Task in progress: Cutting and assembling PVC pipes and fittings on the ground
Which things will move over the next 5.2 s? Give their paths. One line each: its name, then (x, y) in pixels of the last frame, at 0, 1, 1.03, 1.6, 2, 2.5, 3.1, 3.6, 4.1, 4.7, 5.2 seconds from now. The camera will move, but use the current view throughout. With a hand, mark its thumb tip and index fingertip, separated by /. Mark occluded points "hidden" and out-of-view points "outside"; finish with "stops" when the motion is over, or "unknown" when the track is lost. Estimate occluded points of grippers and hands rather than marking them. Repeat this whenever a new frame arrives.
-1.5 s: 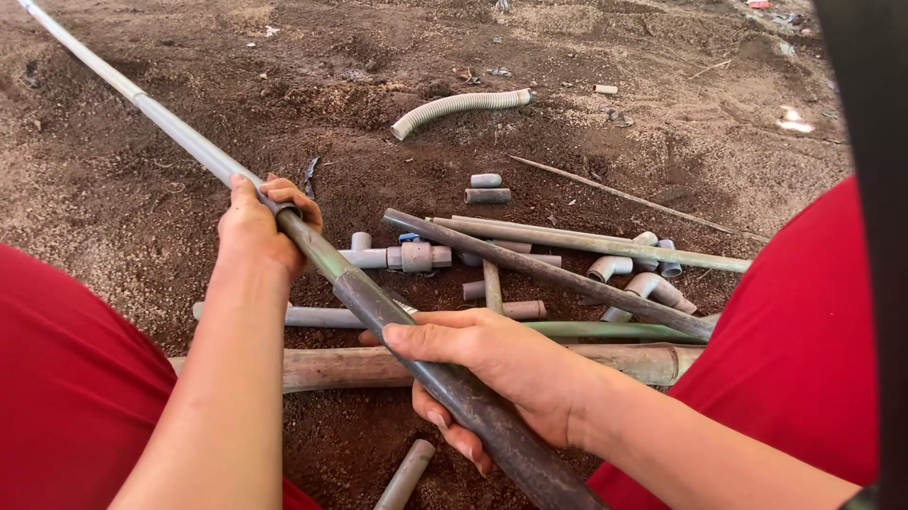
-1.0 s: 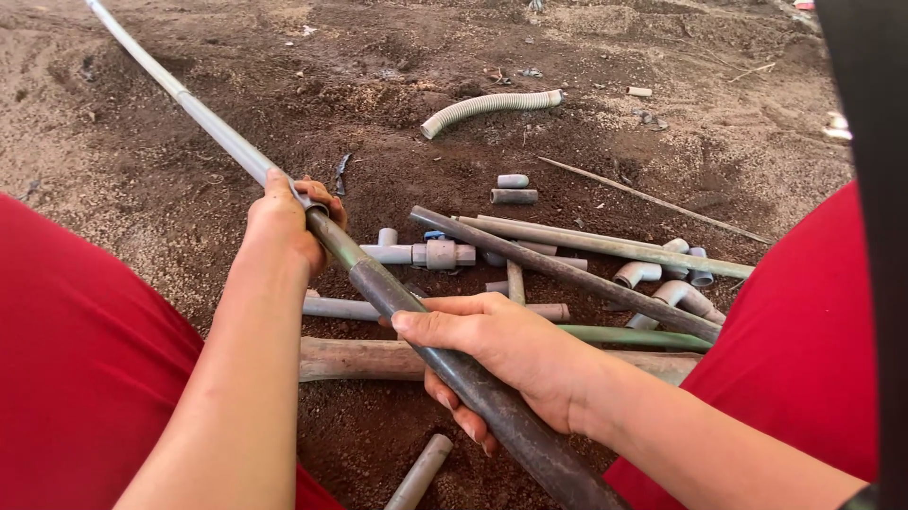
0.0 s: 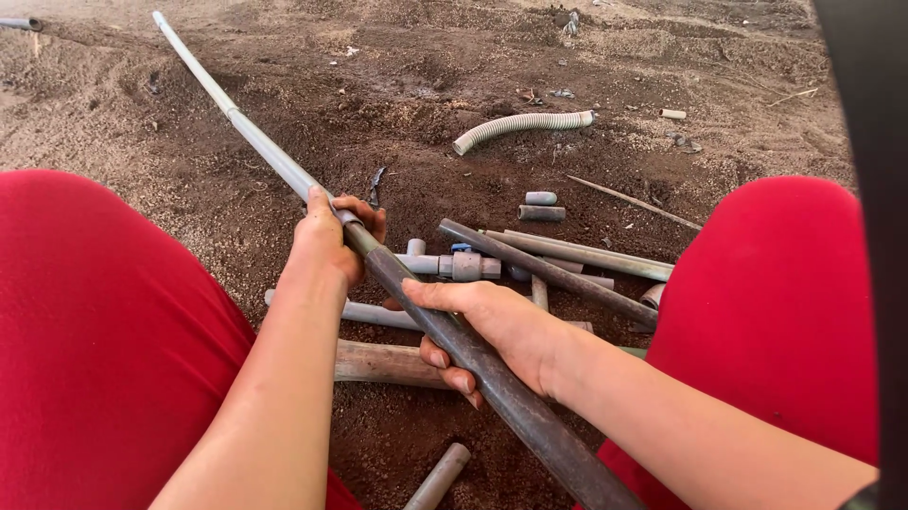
long light grey PVC pipe with curved white end: (243, 125) (247, 125) (247, 126) (249, 131) (255, 129) (264, 129) (255, 130) (270, 123) (254, 126) (264, 117) (248, 113)
dark pipe with greenish tapered tip: (471, 354) (456, 342) (456, 343) (484, 349) (500, 356) (484, 352) (470, 349) (479, 331) (477, 334) (483, 313) (456, 318)
left hand: (297, 188)/(335, 194) (315, 193)/(343, 201) (315, 192)/(345, 200) (324, 190)/(364, 187) (344, 185)/(354, 191) (349, 193)/(359, 200) (344, 202)/(359, 207) (376, 210)/(399, 231) (380, 217)/(400, 233) (441, 236)/(450, 252) (389, 224)/(393, 238)
right hand: (417, 283)/(396, 311) (398, 264)/(404, 293) (399, 262)/(405, 291) (443, 304)/(433, 316) (450, 319)/(438, 277) (443, 319)/(424, 278) (428, 317)/(410, 281) (423, 262)/(429, 261) (449, 372)/(478, 383) (447, 332)/(469, 330) (471, 377)/(492, 392)

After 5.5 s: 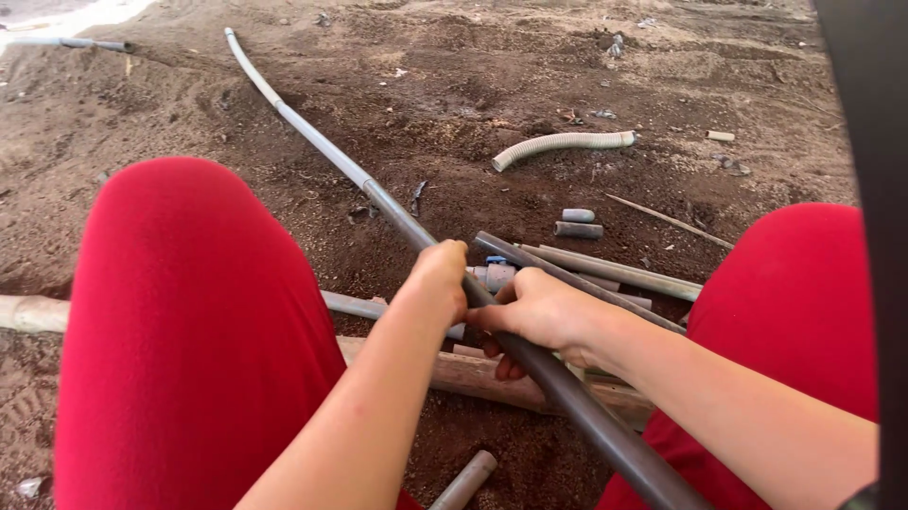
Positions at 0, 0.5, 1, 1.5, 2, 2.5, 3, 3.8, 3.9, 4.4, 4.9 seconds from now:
long light grey PVC pipe with curved white end: (292, 118) (278, 108) (293, 96) (265, 97) (285, 95) (268, 75) stops
dark pipe with greenish tapered tip: (475, 293) (434, 273) (440, 252) (441, 240) (443, 235) (397, 224) (388, 207) (395, 201) stops
short pinkish-brown pipe sleeve: hidden (629, 490) (613, 445) (614, 358) (608, 362) (503, 335) (507, 311) (533, 303) (527, 306) (521, 309) (529, 301)
left hand: (454, 246)/(460, 260) (419, 240)/(422, 244) (413, 222)/(416, 224) (498, 263)/(522, 285) (506, 265)/(534, 288) (437, 245)/(449, 261) (414, 212)/(427, 229) (425, 204)/(441, 220) (425, 205)/(442, 219) (431, 206)/(444, 219) (432, 210)/(446, 221)
right hand: (474, 322)/(480, 330) (497, 371)/(502, 371) (603, 462)/(608, 448) (603, 372)/(597, 392) (587, 372)/(597, 400) (492, 328)/(491, 372) (514, 282)/(500, 338) (552, 280)/(501, 305) (543, 289)/(513, 305) (527, 288)/(514, 311) (545, 270)/(527, 292)

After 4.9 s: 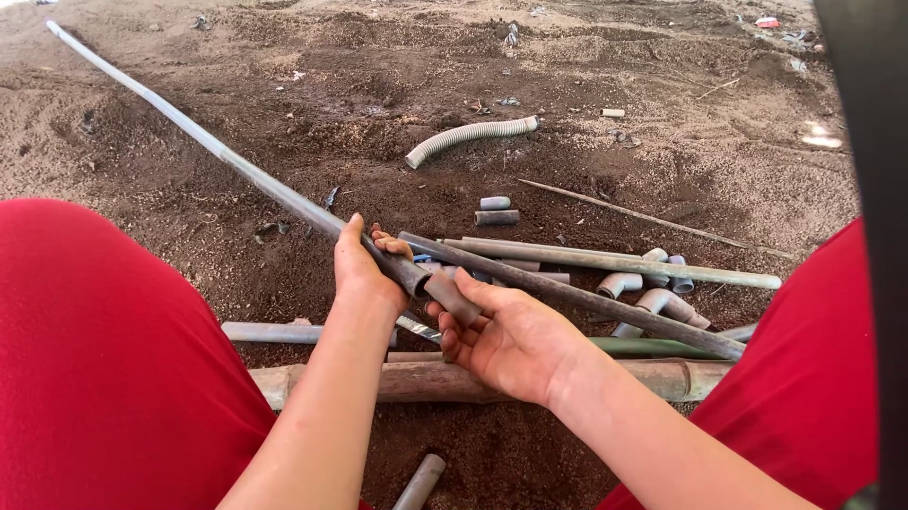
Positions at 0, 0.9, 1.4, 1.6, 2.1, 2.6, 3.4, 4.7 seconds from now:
short pinkish-brown pipe sleeve: (453, 297) (446, 308) (451, 306) (448, 303) (431, 312) (425, 314) (425, 304) (441, 273)
left hand: (353, 217)/(369, 227) (358, 221)/(374, 231) (371, 227)/(385, 237) (366, 220)/(379, 228) (358, 232)/(370, 240) (359, 237)/(371, 247) (369, 241)/(385, 254) (390, 226)/(407, 234)
right hand: (464, 265)/(451, 289) (441, 283)/(435, 312) (447, 274)/(440, 304) (452, 268)/(423, 321) (432, 282)/(451, 316) (424, 290)/(423, 328) (418, 291)/(415, 339) (519, 312)/(484, 321)

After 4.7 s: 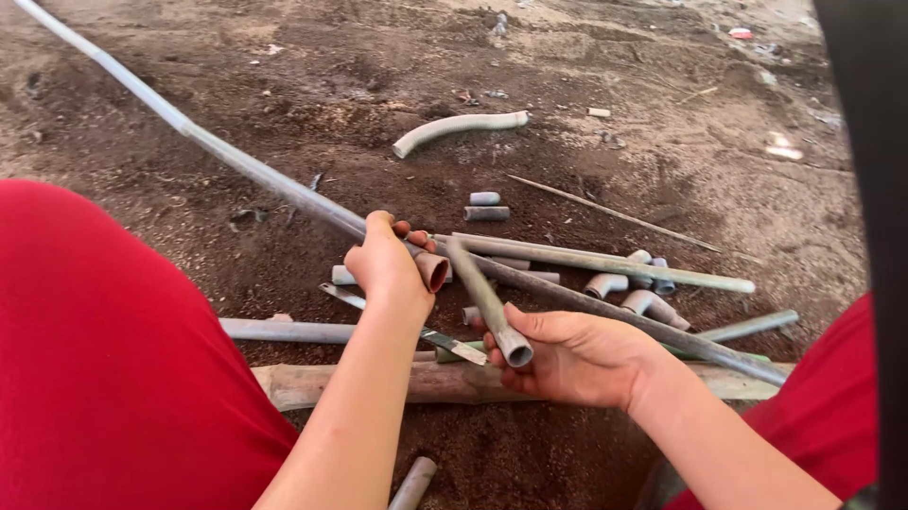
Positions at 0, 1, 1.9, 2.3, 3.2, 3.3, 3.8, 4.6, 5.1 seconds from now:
long light grey PVC pipe with curved white end: (95, 54) (134, 55) (126, 54) (135, 57) (138, 56) (139, 55) (130, 43) (153, 63) (141, 48)
dark pipe with greenish tapered tip: (295, 193) (306, 173) (297, 183) (302, 178) (297, 206) (293, 201) (281, 182) (281, 206) (270, 208)
short pinkish-brown pipe sleeve: (431, 269) (425, 235) (418, 253) (413, 241) (391, 286) (388, 283) (369, 258) (375, 303) (361, 311)
short dirty beige pipe: (484, 297) (666, 305) (631, 321) (624, 309) (557, 390) (553, 385) (531, 370) (495, 373) (470, 376)
left hand: (380, 218)/(398, 227) (382, 188)/(394, 200) (381, 204)/(392, 226) (374, 192)/(391, 201) (363, 233)/(354, 241) (360, 230)/(349, 238) (342, 198)/(335, 208) (352, 248)/(347, 250) (345, 257)/(336, 259)
right hand: (513, 313)/(476, 320) (510, 255)/(484, 231) (454, 289)/(449, 258) (481, 296)/(475, 220) (448, 344)/(424, 328) (442, 333)/(423, 321) (426, 313)/(417, 308) (459, 404)/(443, 347) (430, 390)/(400, 363)

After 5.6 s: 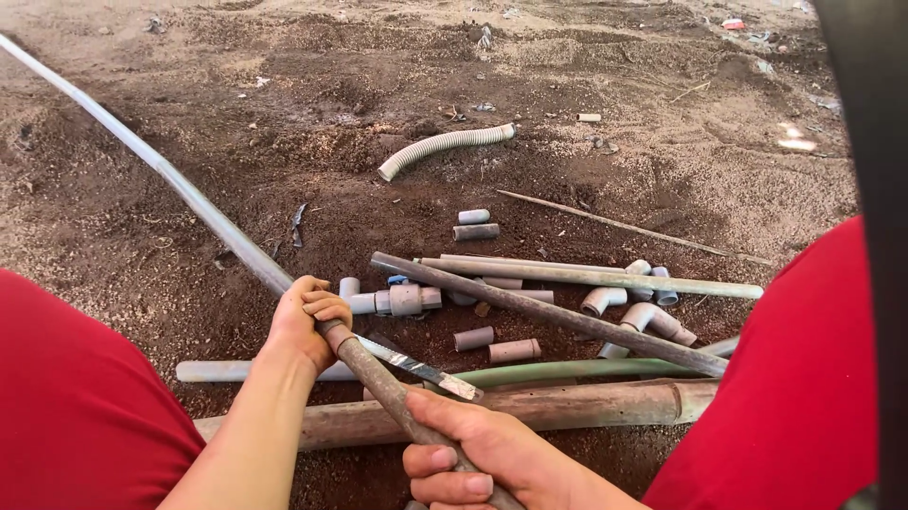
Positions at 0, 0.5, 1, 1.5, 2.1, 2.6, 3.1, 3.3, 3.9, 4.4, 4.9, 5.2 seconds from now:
long light grey PVC pipe with curved white end: (79, 98) (72, 103) (70, 99) (76, 92) (51, 102) (55, 98) (66, 99) (60, 102) (64, 103) (74, 109) (79, 103) (42, 119)
dark pipe with greenish tapered tip: (237, 241) (241, 233) (239, 217) (235, 207) (211, 238) (203, 235) (214, 224) (217, 219) (226, 222) (210, 227) (233, 214) (224, 223)
short pinkish-brown pipe sleeve: (339, 337) (337, 318) (331, 297) (318, 278) (314, 294) (312, 306) (303, 289) (313, 282) (320, 284) (298, 296) (339, 280) (344, 280)
short dirty beige pipe: (423, 428) (394, 418) (401, 402) (393, 388) (412, 396) (379, 400) (374, 412) (382, 400) (402, 398) (516, 425) (434, 371) (410, 378)
left hand: (323, 281)/(305, 291) (311, 259)/(322, 274) (311, 239)/(306, 251) (292, 219)/(282, 236) (308, 286)/(318, 283) (298, 270)/(288, 274) (290, 238)/(266, 256) (288, 230)/(289, 240) (268, 248)/(303, 239) (252, 248)/(279, 249) (299, 234)/(324, 240) (292, 233)/(316, 248)
right hand: (415, 403)/(428, 435) (396, 454)/(383, 369) (397, 432)/(380, 352) (371, 404)/(359, 331) (416, 390)/(399, 403) (381, 416)/(358, 358) (386, 365)/(399, 410) (381, 368)/(347, 339) (406, 378)/(382, 359) (508, 410)/(477, 390) (502, 348)/(520, 265) (579, 313)/(583, 272)

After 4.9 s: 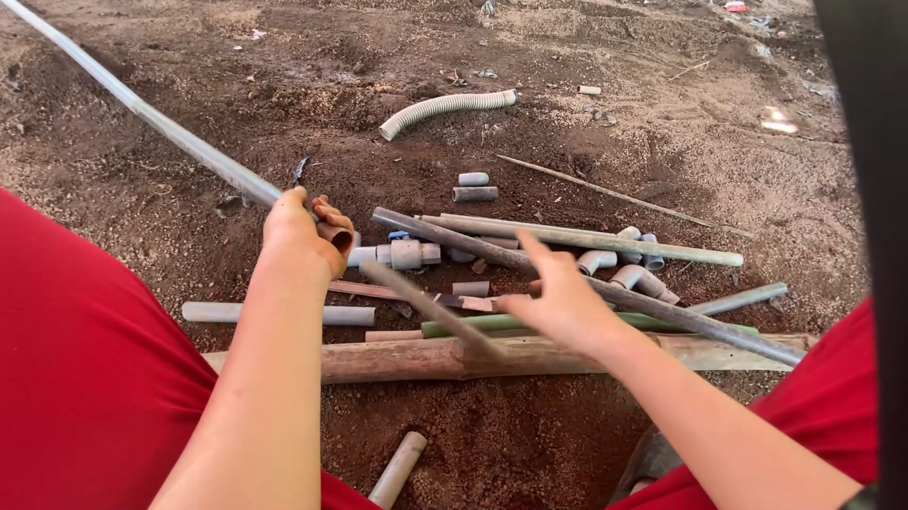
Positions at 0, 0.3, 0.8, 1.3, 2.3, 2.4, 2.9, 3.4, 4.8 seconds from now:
long light grey PVC pipe with curved white end: (60, 38) (21, 51) (48, 43) (54, 42) (35, 58) (33, 55) (40, 60) (52, 61) (57, 53)
short pinkish-brown pipe sleeve: (333, 239) (338, 238) (341, 257) (345, 256) (358, 235) (362, 234) (371, 226) (373, 231) (335, 220)
short dirty beige pipe: (433, 310) (409, 317) stops
straight dark grey mottled pipe: (582, 282) (553, 277) (546, 283) (532, 180) (719, 261) (702, 309) (569, 357) (510, 332) (483, 366)
left hand: (292, 191)/(318, 197) (285, 188)/(310, 204) (296, 212)/(311, 224) (303, 214)/(316, 222) (303, 191)/(330, 195) (308, 189)/(342, 194) (326, 181)/(351, 189) (328, 187)/(350, 195) (298, 177)/(316, 193)
right hand: (495, 305)/(515, 225) (570, 278)/(575, 239) (557, 302)/(565, 271) (535, 212)/(548, 183) (738, 297)/(735, 275) (738, 354)/(735, 341) (532, 359)/(490, 292) (417, 263)/(424, 213) (406, 310)/(374, 264)

